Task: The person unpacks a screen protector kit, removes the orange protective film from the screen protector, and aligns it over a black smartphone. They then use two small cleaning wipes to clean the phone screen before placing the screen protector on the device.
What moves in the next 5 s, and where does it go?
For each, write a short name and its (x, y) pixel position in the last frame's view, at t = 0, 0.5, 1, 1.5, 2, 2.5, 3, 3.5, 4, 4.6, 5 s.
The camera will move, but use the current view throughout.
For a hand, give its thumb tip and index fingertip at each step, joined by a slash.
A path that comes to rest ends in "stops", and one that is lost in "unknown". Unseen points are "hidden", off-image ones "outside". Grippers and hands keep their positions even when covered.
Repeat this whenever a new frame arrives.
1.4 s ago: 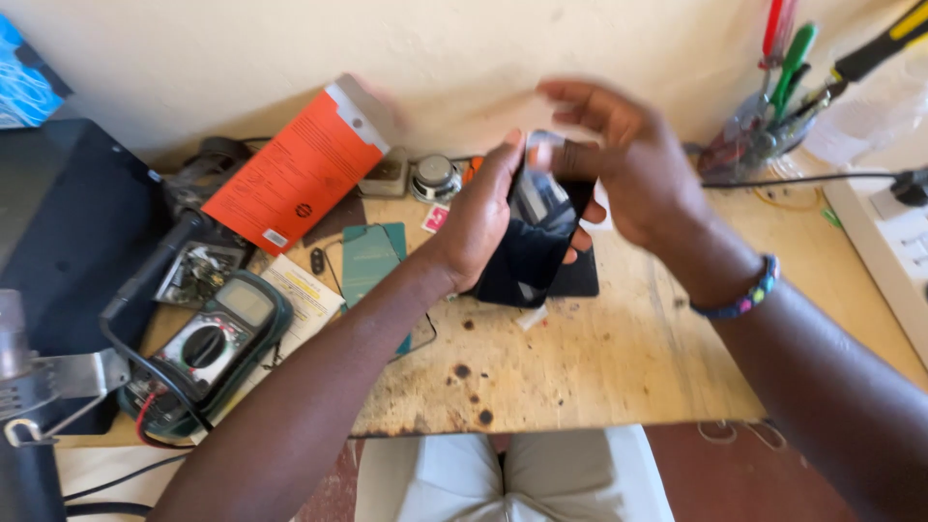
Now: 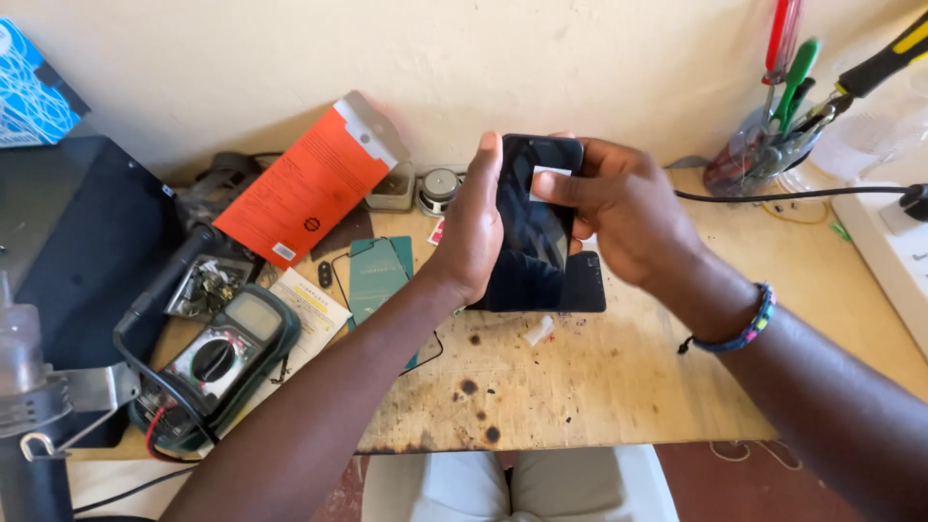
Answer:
black smartphone: (531, 222) (540, 227) (534, 217) (526, 207) (544, 222) (542, 218) (517, 194) (499, 185) (505, 195) (505, 194) (487, 182)
small white cleaning wipe: (550, 184) (560, 171) (558, 148) (532, 244) (521, 211) (528, 213) (513, 188) (532, 193) (518, 198) (487, 244) (483, 260)
left hand: (489, 133)/(564, 142) (498, 139)/(577, 149) (489, 135)/(566, 137) (469, 126)/(525, 124) (499, 129)/(583, 146) (541, 197)/(524, 213) (506, 181)/(502, 167) (434, 111)/(522, 135) (442, 121)/(472, 132) (439, 123)/(459, 129) (420, 117)/(459, 125)
right hand: (540, 168)/(544, 157) (549, 158)/(553, 164) (543, 146)/(539, 150) (523, 238)/(522, 204) (508, 227)/(601, 84) (518, 219)/(599, 75) (528, 179)/(539, 150) (529, 190)/(530, 153) (519, 192)/(561, 118) (480, 247)/(571, 110) (478, 257)/(554, 118)

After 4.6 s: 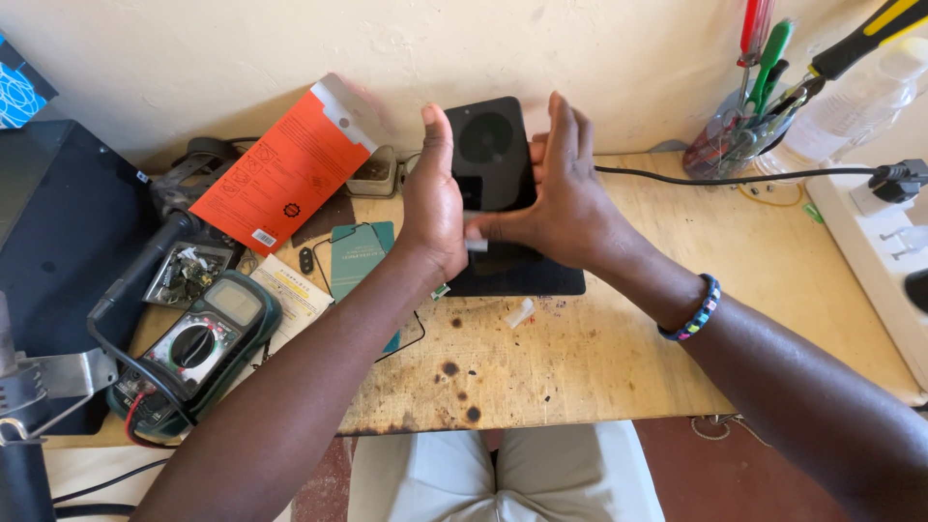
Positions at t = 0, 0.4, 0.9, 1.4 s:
black smartphone: (493, 184) (475, 172) (461, 164) (485, 182)
small white cleaning wipe: (476, 235) (472, 251) (512, 223) (503, 204)
left hand: (424, 111)/(447, 119) (404, 105)/(447, 114) (383, 99)/(494, 119) (416, 107)/(456, 110)
right hand: (469, 238)/(560, 99) (467, 248)/(542, 106) (498, 228)/(564, 98) (501, 203)/(560, 86)

